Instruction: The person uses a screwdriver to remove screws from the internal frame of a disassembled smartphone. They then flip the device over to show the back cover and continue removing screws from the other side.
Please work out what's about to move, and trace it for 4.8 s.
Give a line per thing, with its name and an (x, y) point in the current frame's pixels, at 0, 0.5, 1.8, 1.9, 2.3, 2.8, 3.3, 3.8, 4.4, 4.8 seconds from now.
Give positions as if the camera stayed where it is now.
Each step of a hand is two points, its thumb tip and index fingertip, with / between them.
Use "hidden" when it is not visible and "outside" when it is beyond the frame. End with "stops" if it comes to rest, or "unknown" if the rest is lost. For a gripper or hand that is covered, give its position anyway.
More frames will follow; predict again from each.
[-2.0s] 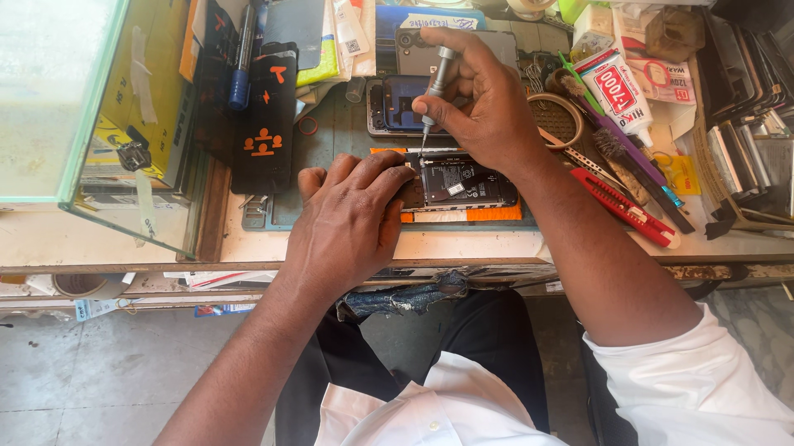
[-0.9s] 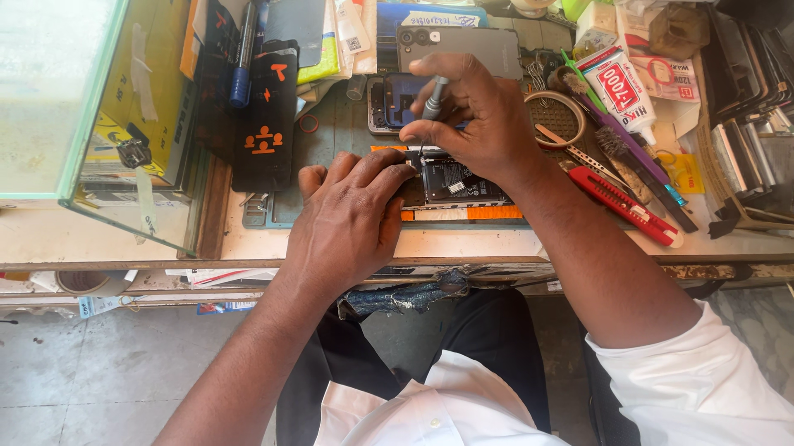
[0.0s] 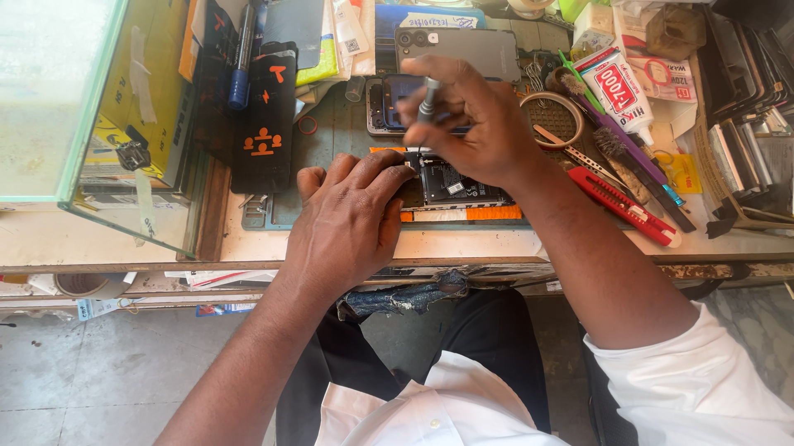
silver precision screwdriver: (426, 109) (436, 102) (443, 95) (428, 100) (428, 99) (497, 33) (484, 43) (485, 42) (492, 33) (482, 44)
left hand: (396, 202)/(409, 172) (400, 201)/(413, 171) (397, 194)/(410, 161) (397, 195)/(411, 161) (393, 193)/(408, 160) (397, 192)/(410, 161) (397, 189)/(411, 161) (399, 188)/(413, 158) (402, 182)/(417, 155) (409, 177)/(420, 149)
right hand: (409, 133)/(414, 73) (421, 115)/(423, 60) (421, 113)/(424, 56) (426, 125)/(417, 54) (411, 125)/(417, 68) (476, 32)/outside (463, 43)/outside (461, 42)/outside (472, 30)/outside (464, 49)/outside

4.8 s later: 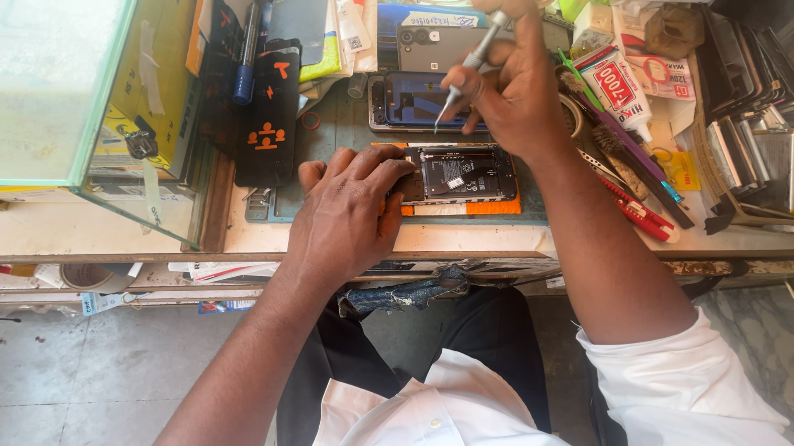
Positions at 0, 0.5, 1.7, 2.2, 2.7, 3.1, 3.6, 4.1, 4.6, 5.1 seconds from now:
silver precision screwdriver: (471, 64) (431, 117) (417, 125) (415, 122) (415, 118) (410, 137) (415, 124) (413, 128) (405, 133) (406, 148)
left hand: (397, 199)/(408, 170) (389, 200)/(398, 156) (386, 200)/(378, 146) (379, 200)/(371, 159) (381, 199)/(373, 147) (379, 205)/(373, 154) (376, 210)/(368, 156) (377, 213)/(364, 139) (376, 212)/(358, 134) (376, 215)/(363, 142)
right hand: (453, 70)/(491, 5) (419, 138)/(423, 75) (406, 147)/(413, 96) (404, 143)/(411, 93) (403, 138)/(413, 89) (404, 159)/(405, 105) (403, 143)/(408, 91) (401, 149)/(407, 94) (398, 155)/(399, 101) (399, 171)/(397, 118)

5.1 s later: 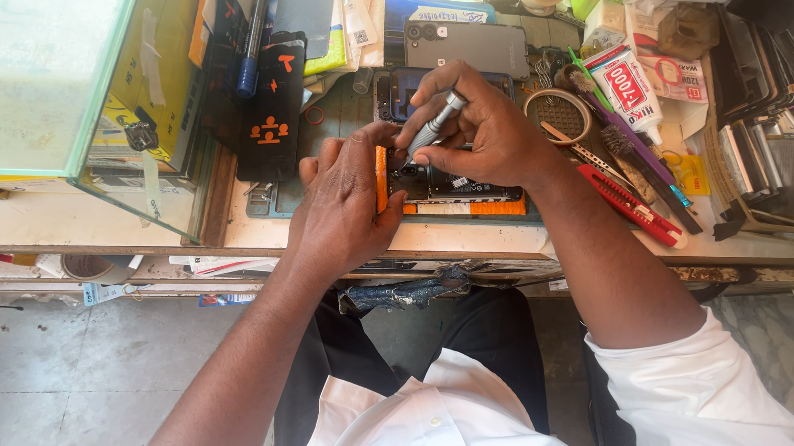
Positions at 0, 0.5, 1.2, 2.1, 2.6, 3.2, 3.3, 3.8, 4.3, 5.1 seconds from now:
silver precision screwdriver: (428, 134) (428, 138) (431, 111) (440, 102) (442, 104) (426, 120) (425, 121) (420, 118) (409, 126) (403, 129)
left hand: (395, 201)/(385, 127) (396, 200)/(386, 145) (393, 198)/(395, 154) (396, 196)/(399, 159) (395, 197)/(391, 159) (393, 192)/(385, 173) (391, 188)/(385, 174) (375, 177)/(376, 167) (355, 163)/(356, 165) (346, 164)/(347, 166)
right hand: (419, 156)/(421, 104) (420, 160)/(419, 108) (418, 128)/(427, 76) (424, 113)/(441, 56) (425, 116)/(439, 59) (411, 137)/(419, 77) (411, 138)/(416, 78) (407, 138)/(417, 75) (399, 145)/(407, 87) (394, 148)/(404, 101)

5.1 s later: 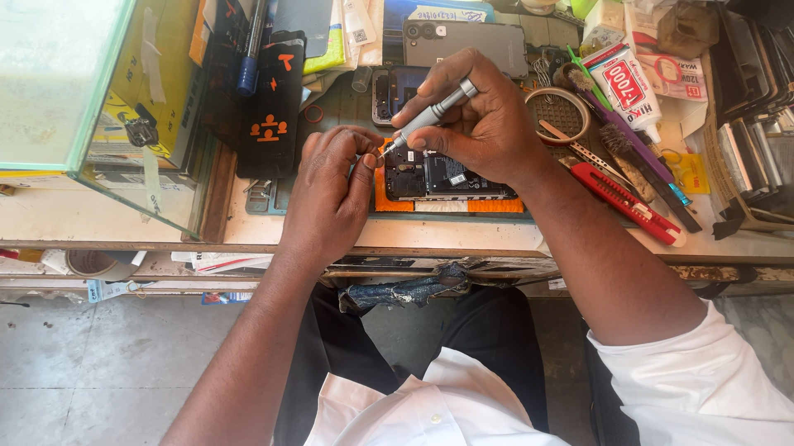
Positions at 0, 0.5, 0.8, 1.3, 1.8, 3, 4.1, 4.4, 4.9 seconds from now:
silver precision screwdriver: (427, 120) (420, 122) (417, 121) (418, 116) (416, 119) (423, 152) (439, 153) stops
left hand: (370, 155)/(370, 157) (367, 155)/(371, 157) (364, 155)/(366, 156) (358, 150)/(363, 160) (360, 149)/(365, 161) (396, 195)/(372, 108) (403, 198)/(382, 116) (403, 199)/(384, 120) (401, 200)/(385, 126)
right hand: (417, 139)/(430, 93) (413, 144)/(423, 91) (413, 138)/(422, 92) (410, 133)/(423, 83) (406, 138)/(414, 88) (411, 174)/(402, 127) (427, 182)/(412, 120) (433, 191)/(418, 135) (431, 198)/(413, 137)

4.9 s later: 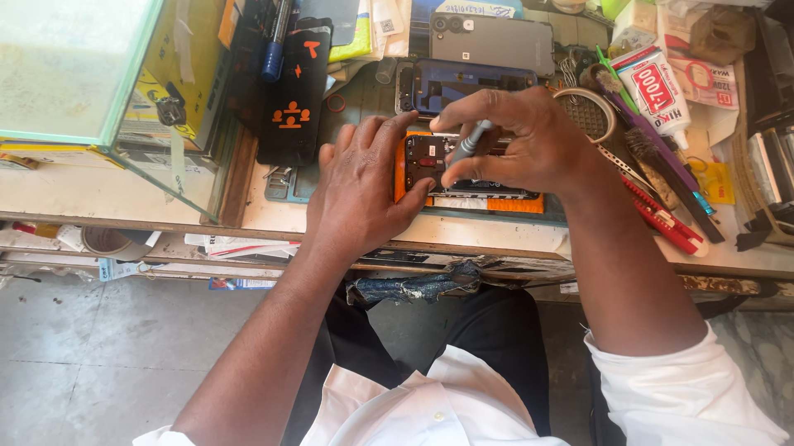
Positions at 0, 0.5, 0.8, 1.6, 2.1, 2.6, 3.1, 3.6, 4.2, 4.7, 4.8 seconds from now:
silver precision screwdriver: (465, 147) (468, 149) (471, 151) (465, 154) (456, 105) (439, 119) (432, 118) (460, 88) (469, 83) (465, 93) (462, 98)
left hand: (422, 189)/(412, 114) (431, 186)/(399, 143) (432, 186)/(398, 161) (430, 189)/(395, 173) (431, 186)/(395, 172) (434, 188)/(400, 170) (429, 186)/(406, 166) (430, 184)/(398, 183) (432, 182)/(401, 176) (439, 186)/(402, 179) (441, 186)/(407, 174)
right hand: (454, 187)/(441, 125) (458, 183)/(450, 125) (460, 186)/(446, 130) (456, 184)/(442, 133) (434, 118)/(461, 65) (419, 134)/(439, 87) (413, 133)/(437, 86) (435, 99)/(467, 51) (442, 92)/(476, 39) (441, 104)/(471, 40) (437, 112)/(464, 51)

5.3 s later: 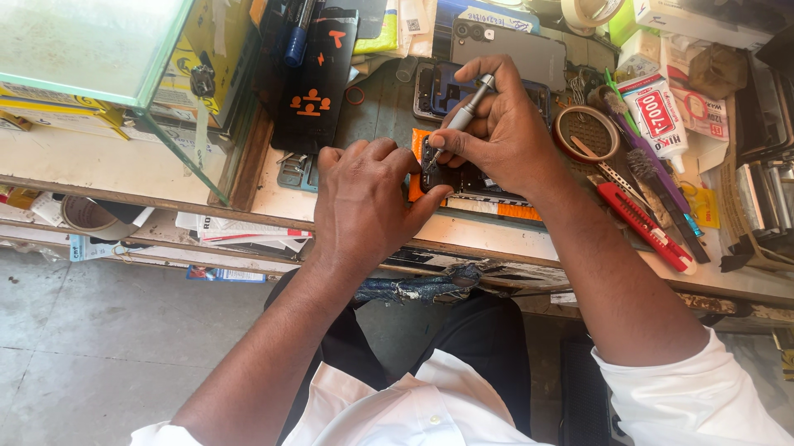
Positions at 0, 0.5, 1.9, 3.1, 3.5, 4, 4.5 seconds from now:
silver precision screwdriver: (462, 119) (464, 121) (465, 127) (456, 140) (446, 156) (440, 156) (438, 161)
left hand: (443, 193)/(408, 177) (446, 193)/(413, 177) (449, 197)/(427, 176) (441, 204)/(404, 194) (437, 209)/(403, 201) (434, 210)/(401, 211) (431, 213)/(396, 213)
right hand: (436, 138)/(460, 77) (438, 140)/(464, 78) (440, 149)/(466, 87) (429, 165)/(453, 103) (427, 182)/(436, 121) (423, 171)/(426, 112) (424, 179)/(411, 113)

